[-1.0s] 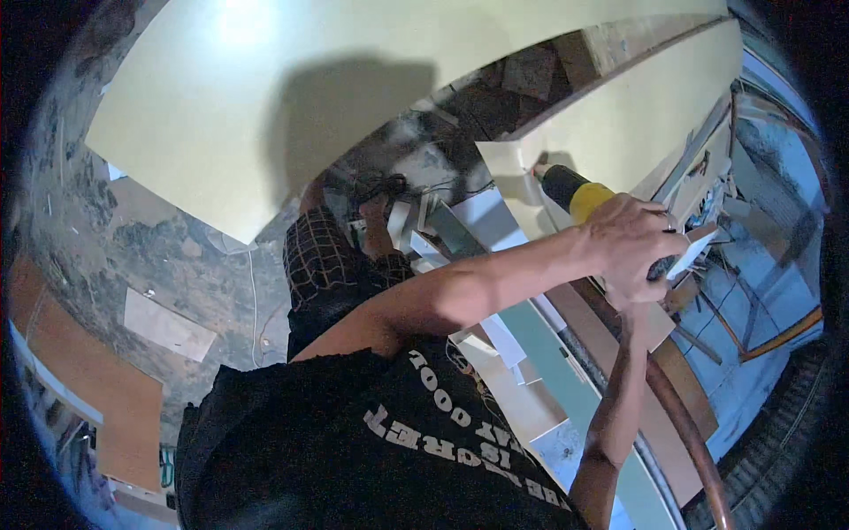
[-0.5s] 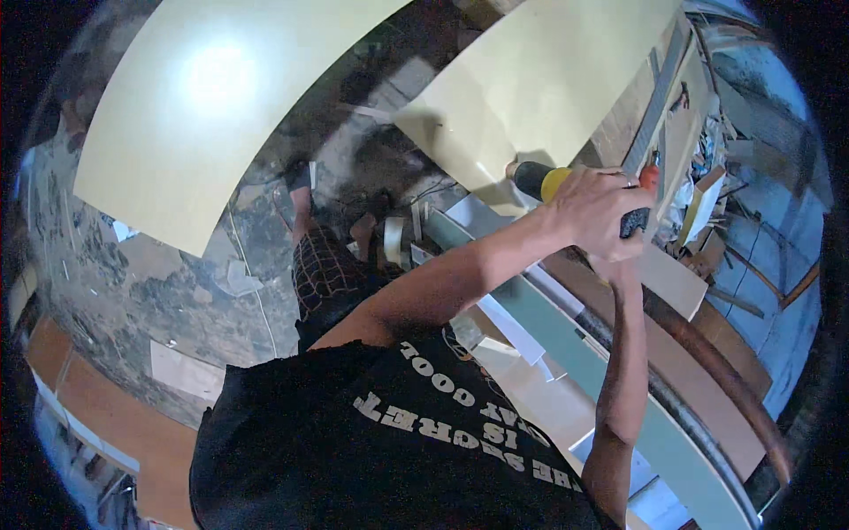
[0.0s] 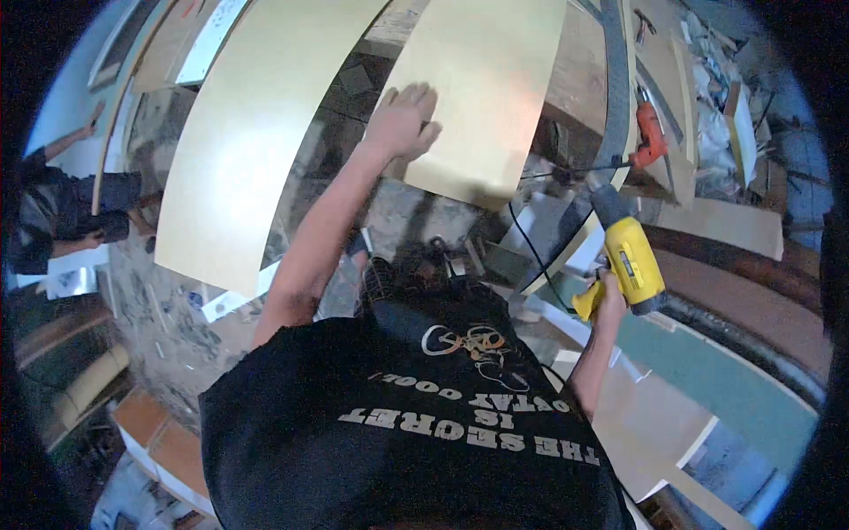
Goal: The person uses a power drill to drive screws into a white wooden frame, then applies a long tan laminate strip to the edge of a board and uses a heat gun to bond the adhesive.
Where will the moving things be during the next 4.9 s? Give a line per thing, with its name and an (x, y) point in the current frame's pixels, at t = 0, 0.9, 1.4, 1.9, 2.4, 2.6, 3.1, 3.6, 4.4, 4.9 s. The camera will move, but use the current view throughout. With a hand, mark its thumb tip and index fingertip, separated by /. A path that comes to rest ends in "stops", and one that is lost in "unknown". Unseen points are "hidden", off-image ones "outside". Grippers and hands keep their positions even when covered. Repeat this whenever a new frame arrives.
yellow and black heat gun: (630, 256) (576, 221) (493, 200) (534, 180) (520, 126) (524, 148) (553, 135) (593, 73) (588, 67) (588, 67)
wide tan laminated board with square end: (265, 99) (265, 99) (265, 99) (265, 99) (265, 99) (265, 99) (265, 99) (265, 99) (265, 99) (250, 90)
left hand: (435, 121)/(427, 85) (361, 179)/(355, 166) (345, 352)/(343, 353) (335, 291)/(338, 297) (342, 347)/(344, 350) (352, 334)/(352, 339) (312, 282)/(315, 281) (328, 294)/(325, 288) (294, 330)/(295, 326) (228, 244)/(233, 242)
right hand: (598, 271)/(591, 278) (568, 251)/(580, 228) (522, 225)/(520, 195) (549, 209)/(546, 182) (514, 165)/(526, 149) (529, 184)/(537, 152) (529, 164)/(539, 151) (585, 94)/(611, 73) (543, 85)/(574, 66) (287, 228)/(303, 222)

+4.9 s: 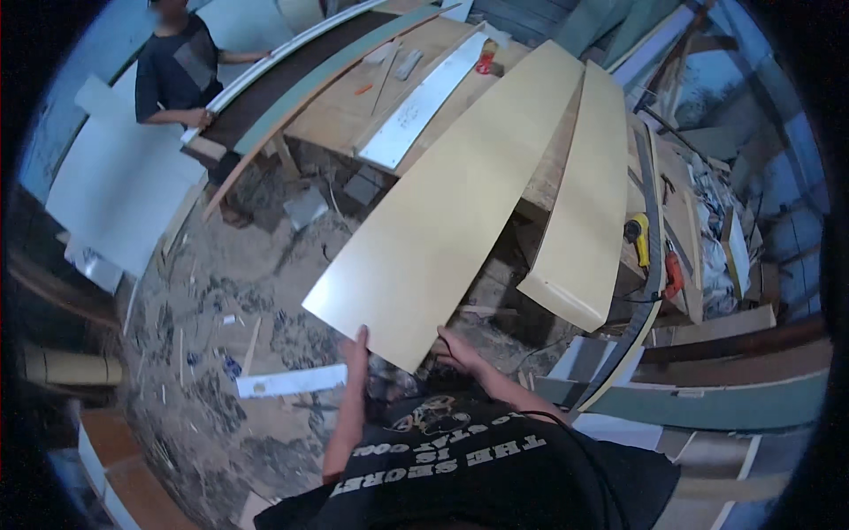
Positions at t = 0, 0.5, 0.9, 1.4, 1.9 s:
wide tan laminated board with square end: (458, 205) (455, 188) (463, 187) (447, 185) (438, 181)
left hand: (365, 327)/(360, 327) (374, 323)/(371, 317) (371, 301)/(364, 299) (362, 280)/(361, 240) (358, 291)/(371, 285)
right hand: (436, 327)/(438, 328) (443, 334)/(440, 336) (454, 304)/(454, 315) (432, 333)/(453, 313) (449, 338)/(465, 355)

